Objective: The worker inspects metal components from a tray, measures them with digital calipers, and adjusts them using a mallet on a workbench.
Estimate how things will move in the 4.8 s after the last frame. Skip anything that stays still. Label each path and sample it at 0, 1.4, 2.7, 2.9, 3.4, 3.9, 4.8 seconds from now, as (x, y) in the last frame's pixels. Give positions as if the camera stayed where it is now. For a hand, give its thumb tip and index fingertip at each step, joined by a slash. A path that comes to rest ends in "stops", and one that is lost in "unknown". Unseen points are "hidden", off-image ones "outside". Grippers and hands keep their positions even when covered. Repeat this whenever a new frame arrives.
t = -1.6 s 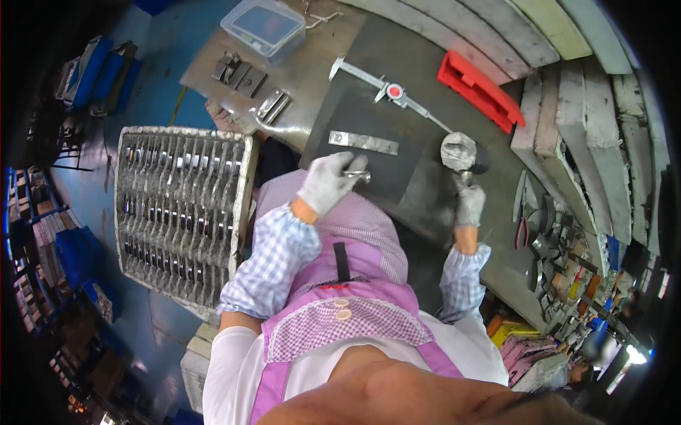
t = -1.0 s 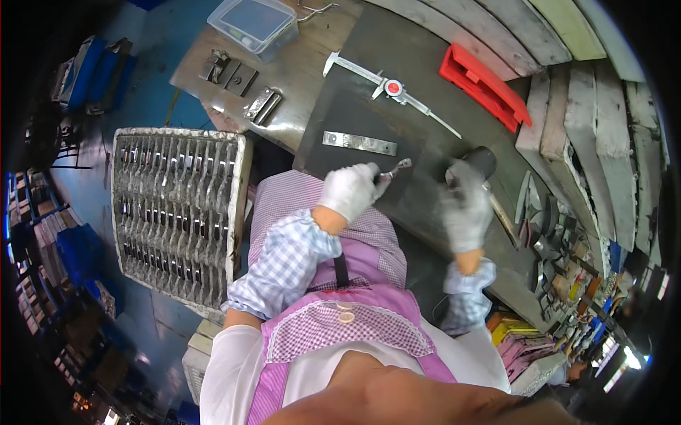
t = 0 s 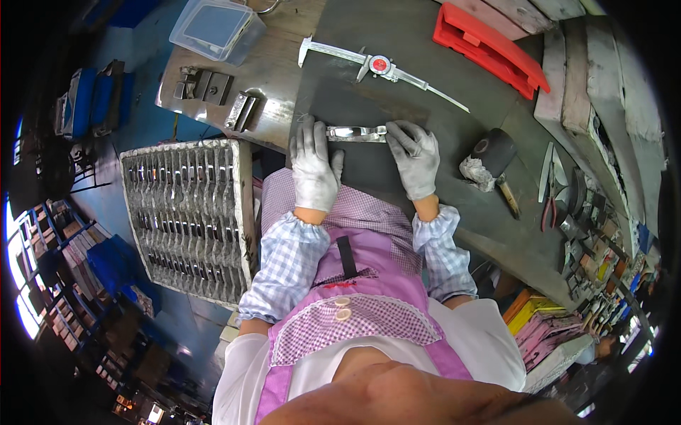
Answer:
curved chrome handle: (356, 134) (149, 222) hidden hidden hidden hidden hidden
curved chrome handle: hidden hidden (335, 133) (342, 132) (352, 133) (274, 183) hidden
left hand: (342, 152)/(320, 123) (152, 215)/(150, 211) (306, 149)/(298, 132) (335, 146)/(327, 122) (340, 151)/(316, 121) (275, 194)/(276, 171) (145, 232)/(144, 233)
right hand: (390, 140)/(389, 130) (354, 140)/(334, 132) (347, 134)/(345, 126) (353, 134)/(349, 129) (388, 140)/(387, 128) (325, 163)/(314, 151) (337, 153)/(322, 145)

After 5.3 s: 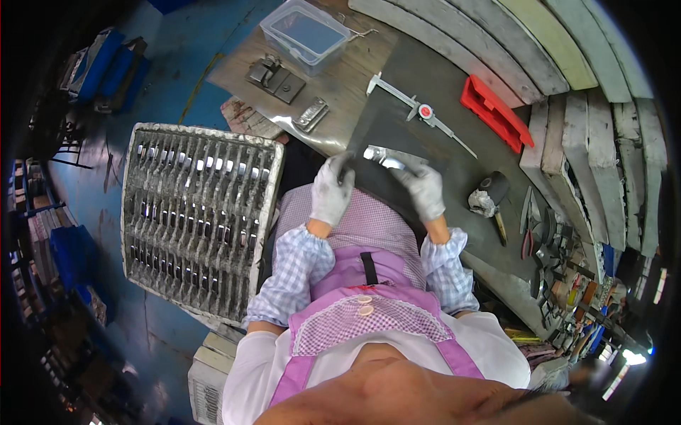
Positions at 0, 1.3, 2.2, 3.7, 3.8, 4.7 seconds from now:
curved chrome handle: (388, 161) (366, 180) (141, 193) hidden hidden hidden
curved chrome handle: hidden hidden hidden (385, 167) (393, 161) (399, 160)
left hand: (354, 174)/(352, 158) (366, 192)/(362, 168) (140, 194)/(139, 189) (365, 183)/(366, 166) (365, 180)/(364, 163) (383, 175)/(375, 143)
right hand: (393, 169)/(391, 156) (382, 180)/(373, 165) (404, 174)/(395, 161) (393, 177)/(387, 169) (401, 168)/(394, 161) (419, 173)/(420, 164)

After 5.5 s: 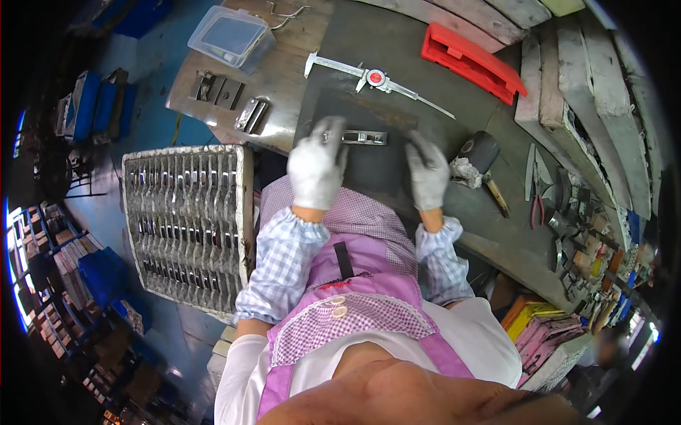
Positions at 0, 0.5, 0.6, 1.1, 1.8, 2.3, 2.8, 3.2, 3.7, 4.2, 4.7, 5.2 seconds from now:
black rubber mallet with cloth-wrapped face: (479, 166) (464, 158) (465, 167) (478, 158) stops
curved chrome handle: (356, 137) (349, 164) (351, 161) (382, 171) (342, 138) (358, 138) (338, 162) (143, 229) hidden hidden hidden hidden
curved chrome handle: hidden hidden hidden hidden hidden hidden hidden hidden hidden (221, 280) (306, 199) (338, 135)
left hand: (347, 151)/(336, 121) (350, 160)/(341, 159) (354, 158)/(348, 157) (375, 179)/(359, 174) (337, 158)/(318, 129) (344, 159)/(323, 129) (336, 170)/(329, 148) (144, 222)/(142, 217) (149, 243)/(143, 243) (227, 281)/(223, 277) (299, 212)/(295, 204) (327, 155)/(322, 131)
right hand: (412, 149)/(417, 135) (443, 178)/(455, 169) (436, 185)/(448, 173) (390, 180)/(389, 161) (358, 138)/(354, 134) (383, 150)/(381, 137) (345, 160)/(335, 152) (368, 148)/(358, 138) (373, 149)/(360, 138) (369, 150)/(358, 139) (310, 199)/(304, 188) (354, 136)/(353, 127)

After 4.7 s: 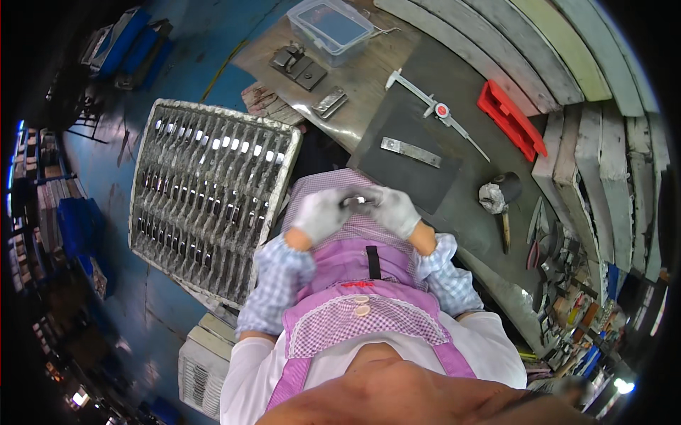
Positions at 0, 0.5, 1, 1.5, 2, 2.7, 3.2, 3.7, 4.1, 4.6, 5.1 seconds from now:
curved chrome handle: (358, 200) (399, 150) (409, 157) (406, 157) (233, 286) hidden hidden hidden hidden hidden hidden
curved chrome handle: hidden hidden hidden hidden hidden (210, 271) (434, 155) (440, 158) (439, 158) (437, 151) (286, 222)
left hand: (346, 210)/(343, 202) (384, 165)/(386, 143) (391, 169)/(387, 139) (410, 168)/(406, 154) (245, 285)/(238, 279) (216, 267)/(210, 265) (394, 177)/(394, 160) (418, 171)/(415, 137) (420, 173)/(416, 138) (429, 167)/(433, 134) (295, 238)/(285, 232)
right hand: (365, 200)/(360, 189) (415, 156)/(414, 148) (430, 170)/(433, 160) (501, 199)/(509, 192) (453, 175)/(451, 161) (397, 191)/(385, 177) (436, 162)/(432, 155) (459, 170)/(459, 161) (455, 178)/(460, 163) (460, 170)/(461, 153) (452, 179)/(448, 168)

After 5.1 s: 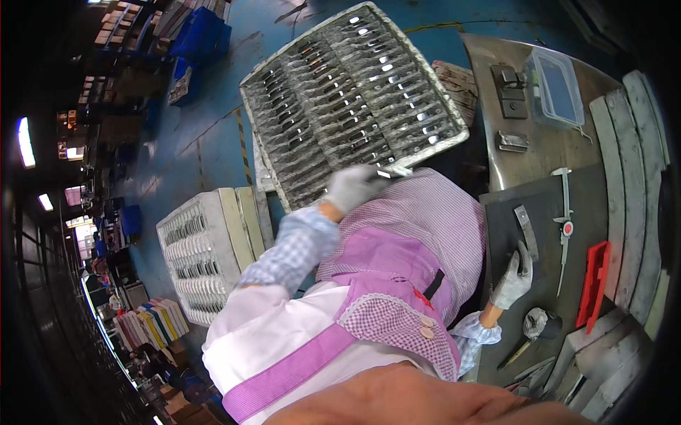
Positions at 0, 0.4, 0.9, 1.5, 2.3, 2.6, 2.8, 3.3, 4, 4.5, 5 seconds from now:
curved chrome handle: hidden hidden (319, 142) (528, 228) (525, 235) (525, 229) (525, 228) (301, 177) hidden hidden hidden
curved chrome handle: hidden hidden hidden hidden hidden hidden hidden hidden (364, 153) (531, 228) (527, 234)
left hand: (381, 189)/(377, 179) (309, 176)/(305, 167) (333, 148)/(329, 139) (503, 207)/(511, 198) (507, 232)/(525, 207) (506, 229)/(523, 202) (507, 235)/(524, 209) (309, 172)/(314, 166) (366, 159)/(365, 151) (500, 217)/(515, 202) (506, 230)/(527, 204)
right hand: (515, 252)/(519, 242) (489, 223)/(490, 208) (475, 225)/(474, 212) (532, 238)/(533, 233) (528, 258)/(534, 253) (524, 256)/(538, 248) (525, 250)/(538, 239) (503, 221)/(504, 209) (465, 214)/(471, 197) (536, 240)/(538, 233) (533, 257)/(540, 252)

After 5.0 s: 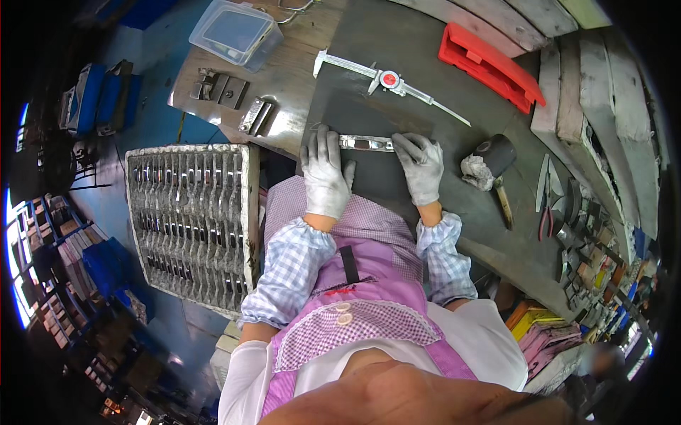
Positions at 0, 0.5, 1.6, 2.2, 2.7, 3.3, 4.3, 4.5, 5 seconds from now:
curved chrome handle: hidden hidden hidden hidden (265, 223) (358, 142) (370, 163) (239, 253) hidden
left hand: (350, 163)/(331, 131) (354, 162)/(333, 131) (225, 272)/(221, 269) (212, 193)/(205, 191) (268, 231)/(260, 221) (349, 159)/(343, 130) (360, 178)/(346, 149) (244, 256)/(238, 242) (192, 275)/(184, 269)
right hand: (397, 147)/(397, 137) (390, 159)/(392, 138) (311, 205)/(297, 201) (301, 211)/(292, 204) (293, 225)/(275, 210) (378, 144)/(373, 136) (367, 167)/(356, 150) (322, 193)/(306, 183) (325, 200)/(314, 193)

